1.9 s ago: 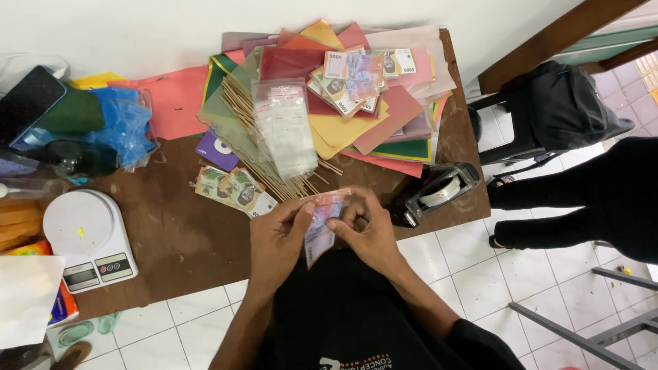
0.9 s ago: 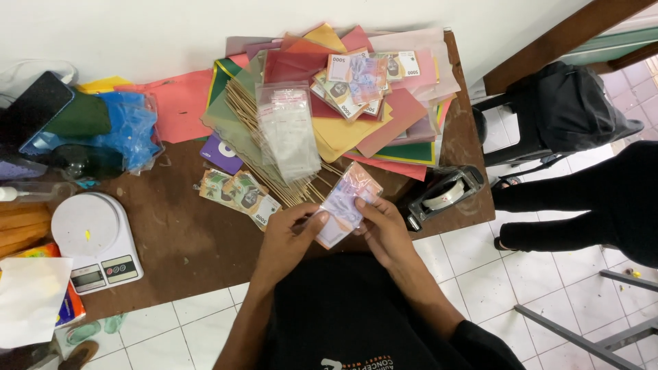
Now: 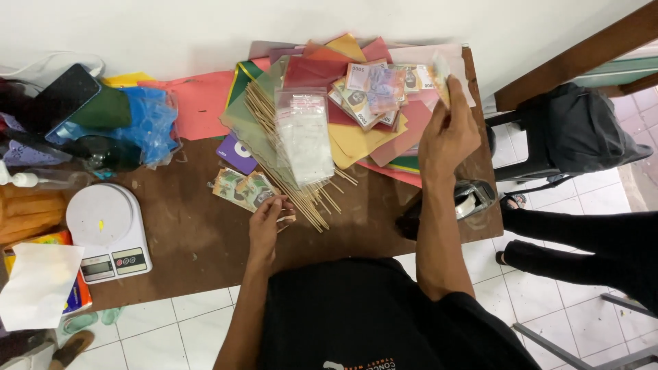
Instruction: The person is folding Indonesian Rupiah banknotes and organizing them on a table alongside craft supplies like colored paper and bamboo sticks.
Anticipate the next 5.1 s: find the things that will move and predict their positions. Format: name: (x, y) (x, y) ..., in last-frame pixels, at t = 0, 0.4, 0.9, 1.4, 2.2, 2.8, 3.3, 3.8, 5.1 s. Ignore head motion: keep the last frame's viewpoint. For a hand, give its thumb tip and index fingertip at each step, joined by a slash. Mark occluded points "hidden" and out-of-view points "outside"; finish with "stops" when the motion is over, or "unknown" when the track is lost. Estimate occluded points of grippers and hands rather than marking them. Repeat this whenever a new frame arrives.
5000 rupiah banknote in clear sleeve: (441, 78) (363, 112) stops
clear plastic sleeve: hidden hidden hidden hidden hidden (320, 193) (320, 192) (327, 208) (331, 214)
left hand: (278, 201)/(285, 197) (282, 203)/(246, 191) (261, 208)/(222, 194) (252, 210)/(226, 198) (282, 199)/(280, 192) (290, 200)/(290, 188) (299, 202)/(293, 181) (315, 201)/(322, 197) (322, 207)/(324, 204)
right hand: (445, 97)/(451, 77) (353, 169)/(355, 148) (335, 200)/(334, 182) (324, 184)/(324, 169) (319, 184)/(318, 181) (352, 184)/(350, 178) (408, 166)/(404, 161) (319, 243)/(316, 244) (340, 206)/(332, 203)

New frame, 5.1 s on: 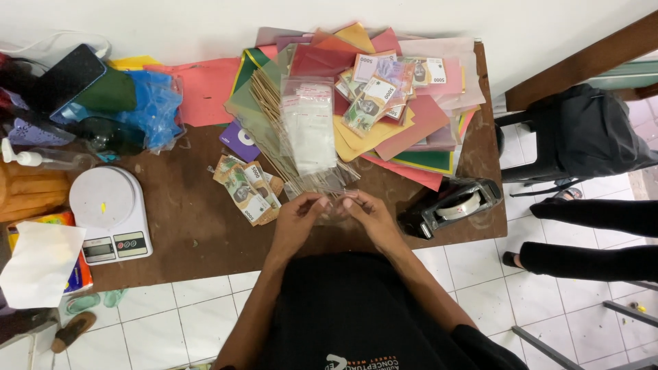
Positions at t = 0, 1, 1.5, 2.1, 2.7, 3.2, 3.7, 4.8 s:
5000 rupiah banknote: (246, 193) (242, 194) (284, 184) (317, 202) (336, 218) (350, 207) (344, 216) (348, 224)
clear plastic sleeve: (333, 208) (242, 226) (272, 215) (301, 212) (316, 225) (337, 231) (325, 226) (329, 236)
left hand: (325, 200)/(327, 197) (229, 218)/(229, 219) (270, 210)/(273, 209) (297, 200)/(299, 200) (317, 205)/(318, 204) (344, 226)/(347, 224) (320, 207)/(323, 209) (315, 204)/(317, 209)
right hand: (342, 200)/(335, 197) (255, 189)/(258, 187) (306, 200)/(304, 197) (332, 195)/(338, 179) (334, 214)/(333, 207) (354, 197)/(364, 202) (347, 211)/(348, 210) (374, 221)/(372, 228)

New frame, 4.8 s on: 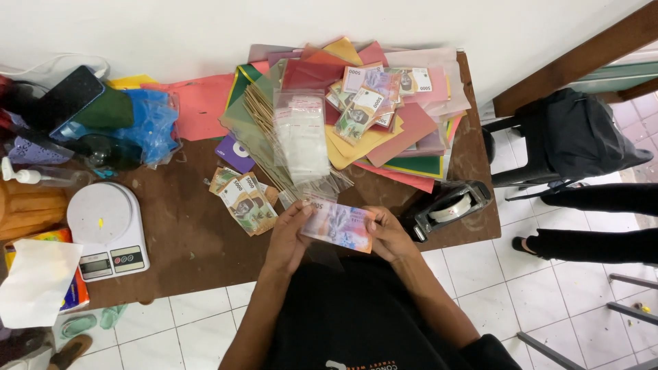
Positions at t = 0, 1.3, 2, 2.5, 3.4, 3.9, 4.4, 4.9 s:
5000 rupiah banknote: (337, 225) (338, 212) (356, 200) (385, 198) (372, 226) (373, 230) (377, 237) (377, 239)
clear plastic sleeve: (322, 241) (315, 228) (306, 212) (316, 229) (320, 255) (323, 258) (328, 262) (330, 262)
left hand: (307, 209)/(309, 214) (310, 207)/(312, 210) (307, 204)/(309, 205) (313, 214)/(317, 217) (322, 235)/(327, 226) (323, 239)/(329, 228) (328, 243)/(333, 235) (329, 244)/(333, 235)
right hand: (364, 222)/(363, 230) (344, 209)/(345, 212) (364, 198)/(365, 193) (394, 201)/(402, 194) (385, 230)/(389, 220) (390, 231)/(391, 223) (396, 239)/(393, 228) (393, 241)/(391, 231)

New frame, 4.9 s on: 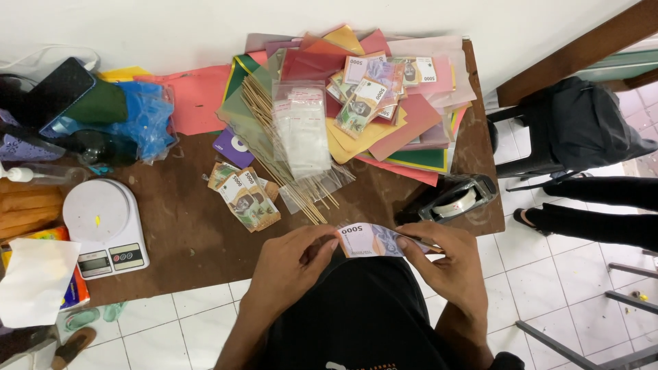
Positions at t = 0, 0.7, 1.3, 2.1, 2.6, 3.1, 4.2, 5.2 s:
5000 rupiah banknote: (382, 241) (378, 242) (375, 248) (365, 257) (359, 256) (356, 232) (348, 228) (342, 221)
clear plastic sleeve: (334, 263) (333, 260) (332, 263) (345, 268) (343, 267) (344, 247) (340, 243) (340, 228)
left hand: (333, 245)/(337, 235) (332, 238)/(334, 232) (333, 238)/(333, 235) (340, 253)/(343, 250) (342, 249)/(344, 247) (334, 231)/(336, 228) (340, 218)/(340, 217) (330, 211)/(336, 202)
right hand: (399, 243)/(397, 232) (397, 243)/(393, 234) (394, 250)/(388, 240) (372, 250)/(366, 240) (365, 251)/(361, 239) (368, 227)/(360, 228) (357, 223)/(357, 216) (352, 210)/(352, 209)

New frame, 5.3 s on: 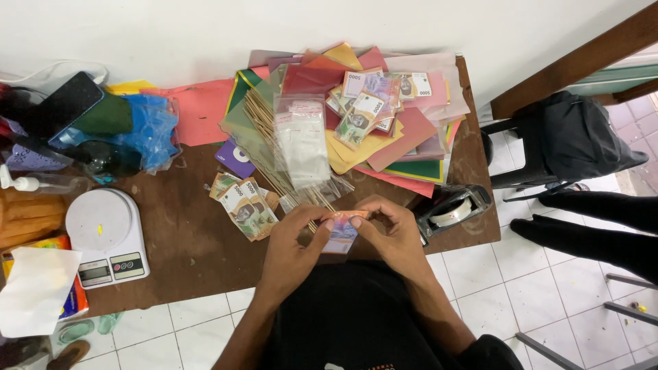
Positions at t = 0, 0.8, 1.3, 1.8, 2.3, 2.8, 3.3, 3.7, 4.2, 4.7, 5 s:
5000 rupiah banknote: (341, 229) (338, 231) (335, 233) (335, 237) (334, 241) (339, 251) (347, 255) (334, 261) (329, 251) (332, 244) (327, 246)
clear plastic sleeve: (339, 235) (338, 233) (335, 234) (335, 237) (334, 241) (338, 248) (347, 252) (334, 261) (329, 251) (332, 244) (327, 246)
left hand: (332, 223)/(335, 215) (327, 216)/(333, 211) (327, 213)/(337, 206) (326, 216)/(336, 205) (325, 215)/(336, 203) (313, 211)/(326, 202) (333, 224)/(333, 207) (327, 224)/(333, 217) (327, 223)/(336, 217) (327, 223)/(335, 221) (322, 221)/(330, 219)
right hand: (350, 220)/(350, 219) (354, 214)/(361, 191) (340, 220)/(338, 207) (332, 225)/(335, 212) (328, 228)/(336, 214) (352, 217)/(351, 200) (353, 216)/(351, 207) (353, 222)/(345, 213) (347, 227)/(342, 226) (347, 226)/(343, 226) (350, 226)/(348, 227)

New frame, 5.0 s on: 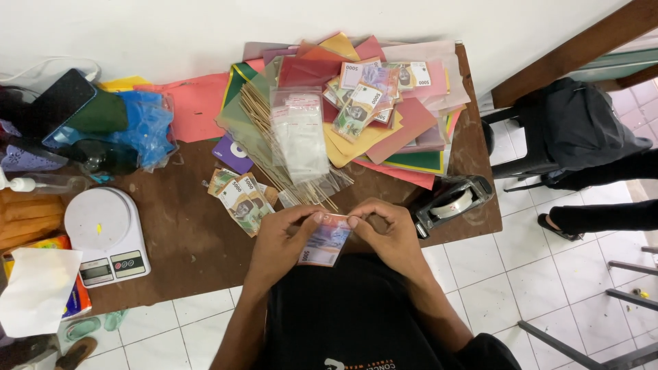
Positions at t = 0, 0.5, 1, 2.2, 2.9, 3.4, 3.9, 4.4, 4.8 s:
5000 rupiah banknote: (326, 241) (328, 243) (333, 240) (342, 250) (346, 254) (345, 254) (343, 251) stops
clear plastic sleeve: (326, 241) (328, 243) (333, 240) (342, 250) (346, 254) (345, 254) (343, 251) stops
left hand: (320, 215)/(328, 213) (321, 219)/(330, 215) (328, 224)/(332, 218) (337, 235)/(339, 229) stops
right hand: (349, 220)/(346, 221) (352, 221)/(351, 221) (356, 219)/(357, 217) (424, 230)/(425, 230) (428, 232)/(428, 233) (421, 239)/(418, 241) (420, 240)/(415, 241) (411, 236)/(410, 243) (408, 234)/(408, 243)

